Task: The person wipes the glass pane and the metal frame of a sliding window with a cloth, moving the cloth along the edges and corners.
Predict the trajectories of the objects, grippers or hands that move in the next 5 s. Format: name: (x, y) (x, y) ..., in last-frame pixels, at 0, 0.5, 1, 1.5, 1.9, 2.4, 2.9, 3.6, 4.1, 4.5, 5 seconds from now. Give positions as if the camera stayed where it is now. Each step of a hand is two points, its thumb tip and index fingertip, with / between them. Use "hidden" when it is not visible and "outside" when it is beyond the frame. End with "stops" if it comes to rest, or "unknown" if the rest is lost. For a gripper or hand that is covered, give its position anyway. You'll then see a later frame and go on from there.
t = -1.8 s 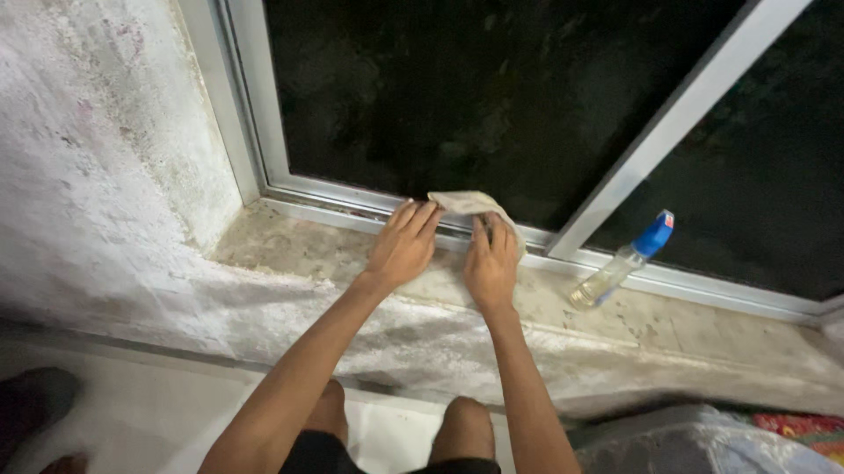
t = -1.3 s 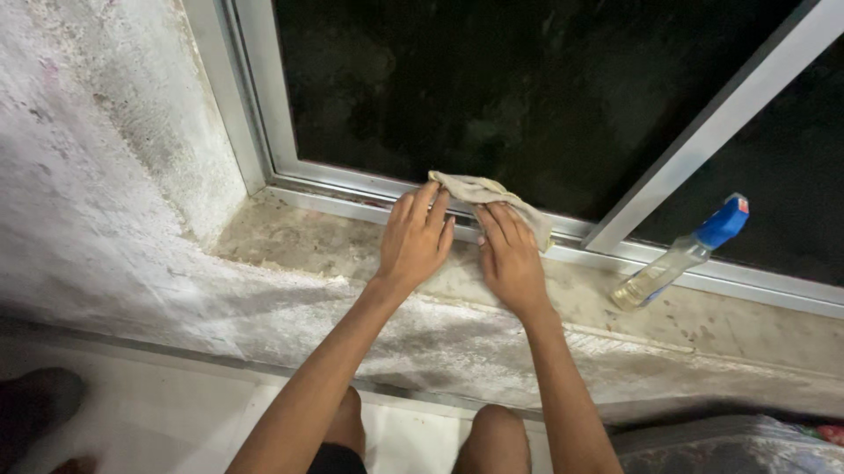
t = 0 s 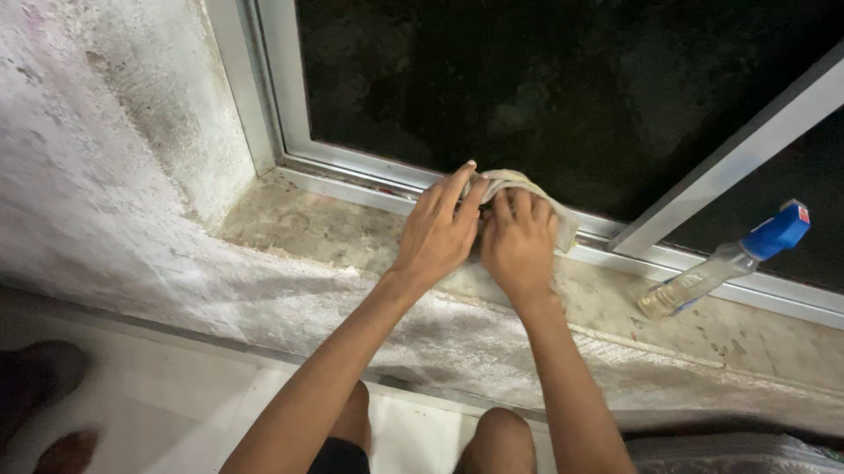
beige cleaning cloth: (517, 192) (488, 185) (497, 190) (481, 193) (490, 198) (483, 197) (486, 200) (373, 167) (378, 181) (404, 197) (408, 196)
left hand: (475, 214)/(482, 179) (440, 197)/(445, 175) (466, 205)/(459, 184) (448, 195)/(434, 174) (460, 211)/(463, 186) (456, 212)/(462, 185) (451, 212)/(459, 185) (347, 160)/(353, 147) (353, 170)/(352, 168) (383, 185)/(373, 175) (390, 193)/(378, 185)
right hand: (492, 218)/(498, 188) (470, 204)/(473, 187) (502, 202)/(519, 198) (503, 205)/(509, 195) (501, 206)/(508, 193) (492, 204)/(495, 192) (503, 212)/(507, 185) (389, 199)/(391, 161) (405, 192)/(395, 165) (423, 213)/(438, 186) (429, 211)/(438, 182)

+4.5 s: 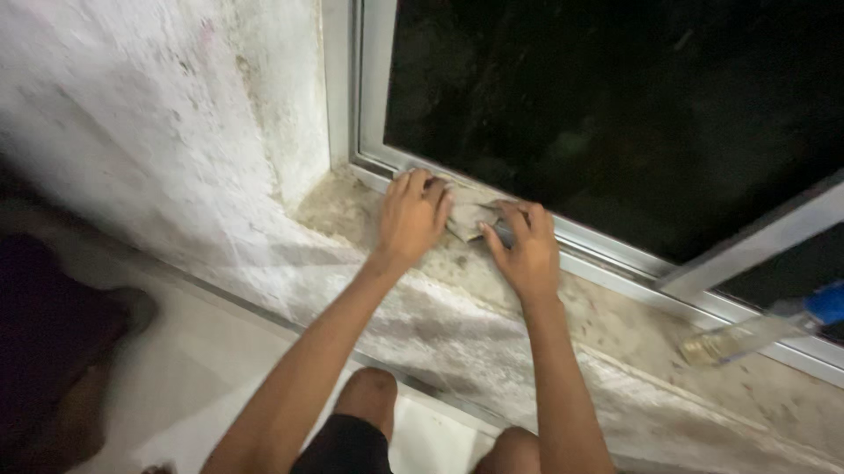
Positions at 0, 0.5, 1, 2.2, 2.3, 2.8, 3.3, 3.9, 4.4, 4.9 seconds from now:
beige cleaning cloth: (467, 211) (471, 210) (472, 214) (614, 112) (628, 106) (644, 126) (727, 145) (611, 237) (568, 238) (564, 230)
left hand: (449, 197)/(441, 186) (454, 206)/(445, 196) (456, 210)/(456, 195) (631, 162)/(658, 115) (654, 164)/(684, 103) (662, 171)/(696, 107) (721, 223)/(774, 158) (607, 290)/(632, 247) (564, 289)/(571, 239) (567, 291)/(565, 225)
right hand: (482, 228)/(501, 206) (488, 227)/(501, 202) (481, 247)/(495, 220) (579, 197)/(632, 174) (577, 210)/(622, 184) (607, 156)/(655, 118) (669, 173)/(759, 157) (568, 260)/(620, 241) (551, 272)/(575, 238) (556, 267)/(582, 232)

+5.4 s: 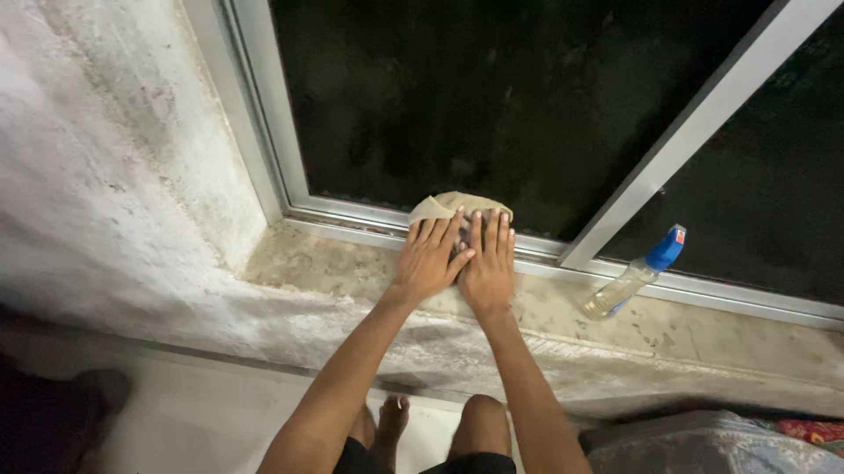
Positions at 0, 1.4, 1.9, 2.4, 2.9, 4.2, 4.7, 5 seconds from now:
beige cleaning cloth: (460, 215) (434, 191) (433, 189) (432, 195) (348, 176) (385, 206) (423, 219) (422, 216)
left hand: (471, 251)/(458, 208) (441, 217)/(436, 181) (442, 218)/(437, 181) (442, 219)/(436, 183) (366, 205)/(337, 171) (405, 233)/(402, 203) (428, 243)/(432, 216) (421, 224)/(427, 205)
right hand: (465, 243)/(479, 214) (450, 214)/(463, 185) (451, 213)/(463, 184) (450, 214)/(460, 186) (365, 203)/(360, 169) (424, 233)/(414, 209) (453, 240)/(452, 221) (442, 245)/(462, 217)

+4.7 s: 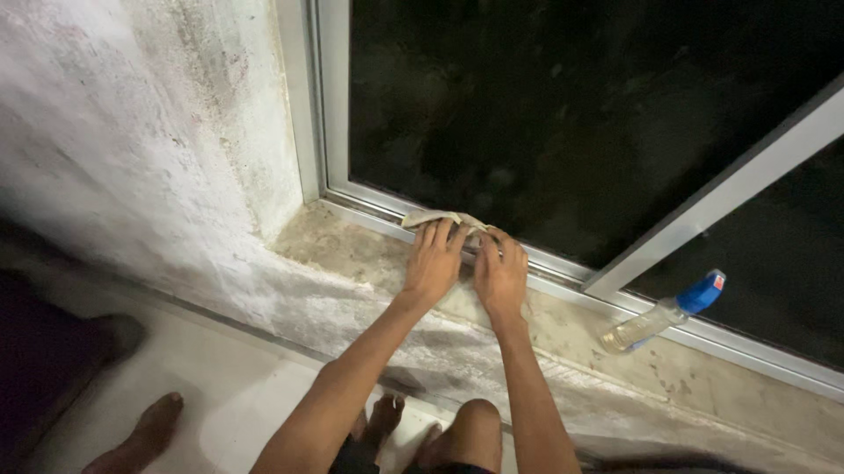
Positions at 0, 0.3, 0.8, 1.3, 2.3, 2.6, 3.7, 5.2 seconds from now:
beige cleaning cloth: (455, 226) (454, 224) (497, 209) (537, 218) (608, 229) (622, 235) (538, 241) (335, 77)
clear spray bottle with blue nozzle: (661, 316) (661, 316) (661, 316) (661, 316) (663, 302) (642, 292) (561, 256) (561, 256)
left hand: (456, 251)/(464, 225) (452, 232)/(461, 213) (503, 252)/(516, 204) (568, 260)/(592, 217) (605, 275)/(646, 242) (620, 287)/(665, 255) (557, 280)/(591, 251) (372, 114)/(341, 47)
right hand: (481, 252)/(484, 233) (470, 255)/(494, 230) (493, 269)/(511, 255) (565, 300)/(581, 286) (625, 324)/(662, 320) (572, 316)/(600, 299) (541, 317)/(556, 308) (333, 120)/(345, 80)

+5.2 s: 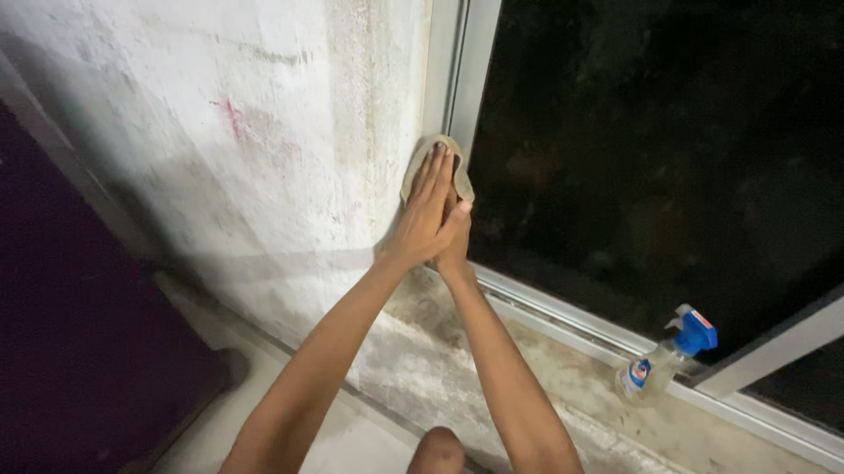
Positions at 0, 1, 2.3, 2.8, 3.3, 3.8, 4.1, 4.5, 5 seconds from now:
beige cleaning cloth: (438, 171) (432, 185) (417, 243) (418, 243) (419, 246) (427, 247) stops
left hand: (466, 203)/(447, 149) (454, 207)/(437, 165) (415, 253)/(411, 239) (422, 261)/(405, 238) (415, 258)/(413, 251) (428, 268)/(419, 252) (428, 268)/(423, 248) (437, 279)/(425, 243) (434, 274)/(423, 241)
right hand: (430, 204)/(445, 173) (445, 208)/(434, 195) (415, 252)/(420, 240) (409, 253)/(409, 236) (416, 252)/(417, 243) (423, 251)/(436, 241) stops

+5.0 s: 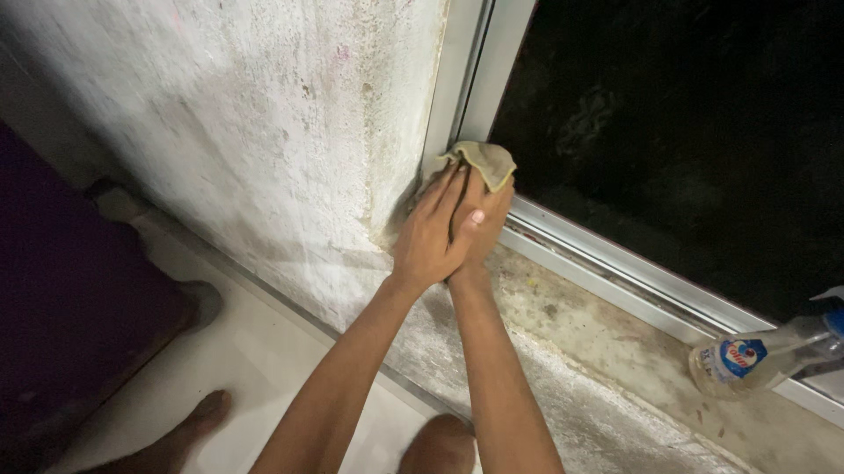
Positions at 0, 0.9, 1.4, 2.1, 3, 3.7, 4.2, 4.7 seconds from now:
beige cleaning cloth: (473, 169) (470, 168) (470, 165) (478, 163) (490, 168) (489, 165) (491, 156) (491, 166)
left hand: (477, 213)/(460, 165) (482, 214)/(456, 163) (480, 216)/(453, 164) (487, 215)/(463, 163) (484, 178)/(480, 176) (483, 182)/(482, 171) (500, 205)/(477, 157) (486, 183)/(482, 169)
right hand: (454, 177)/(469, 162) (455, 178)/(464, 165) (450, 176)/(461, 159) (461, 172)/(476, 152) (475, 177)/(486, 172) (471, 179)/(484, 166) (457, 174)/(478, 159) (472, 179)/(489, 167)

